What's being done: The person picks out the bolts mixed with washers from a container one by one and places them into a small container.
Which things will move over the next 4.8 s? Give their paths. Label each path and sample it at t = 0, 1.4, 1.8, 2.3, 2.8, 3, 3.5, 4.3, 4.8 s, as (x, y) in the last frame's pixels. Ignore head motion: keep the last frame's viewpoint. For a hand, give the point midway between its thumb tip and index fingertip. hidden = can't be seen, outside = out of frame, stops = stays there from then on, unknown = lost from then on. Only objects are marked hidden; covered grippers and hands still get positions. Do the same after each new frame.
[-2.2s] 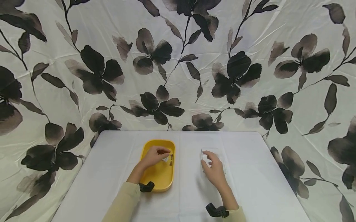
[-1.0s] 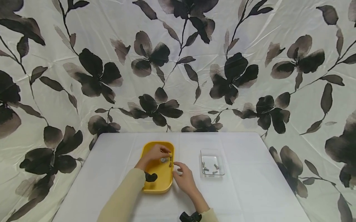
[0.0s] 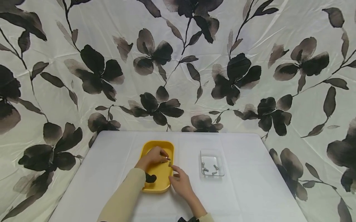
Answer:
small metal bolt: (168, 158) (166, 156) (167, 153) (176, 150) (188, 150) (193, 151) (203, 154) (213, 161) (215, 164)
left hand: (163, 158) (161, 156) (162, 154) (170, 150) (182, 149) (187, 150) (197, 153) (207, 160) (208, 163)
right hand: (165, 170) (165, 169) (170, 164) (185, 161) (198, 161) (203, 161) (210, 161) (214, 164) (214, 165)

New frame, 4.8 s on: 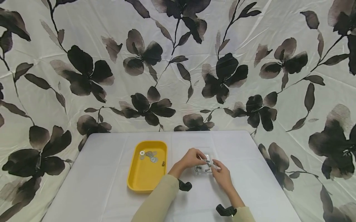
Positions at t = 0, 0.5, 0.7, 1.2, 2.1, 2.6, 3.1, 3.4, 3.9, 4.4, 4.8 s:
left hand: (201, 161) (202, 160) (201, 160) (195, 157) (175, 147) (161, 148) (157, 154) (157, 158) (159, 162) (159, 160) (157, 158)
right hand: (206, 162) (207, 163) (207, 163) (207, 163) (198, 160) (181, 160) (170, 163) (165, 165) (160, 168) stops

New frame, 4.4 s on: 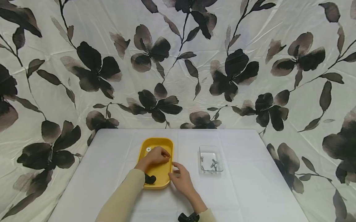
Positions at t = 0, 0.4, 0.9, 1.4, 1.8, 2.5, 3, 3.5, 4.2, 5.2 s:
small metal bolt: (168, 157) (167, 155) (167, 154) (167, 154) (167, 151) (176, 146) (186, 147) (196, 148) (208, 153) (216, 158)
left hand: (165, 158) (163, 155) (161, 155) (162, 154) (161, 152) (169, 146) (180, 147) (190, 148) (201, 153) (209, 158)
right hand: (166, 166) (165, 166) (164, 166) (164, 166) (165, 166) (174, 161) (185, 159) (196, 158) (212, 159) (212, 162)

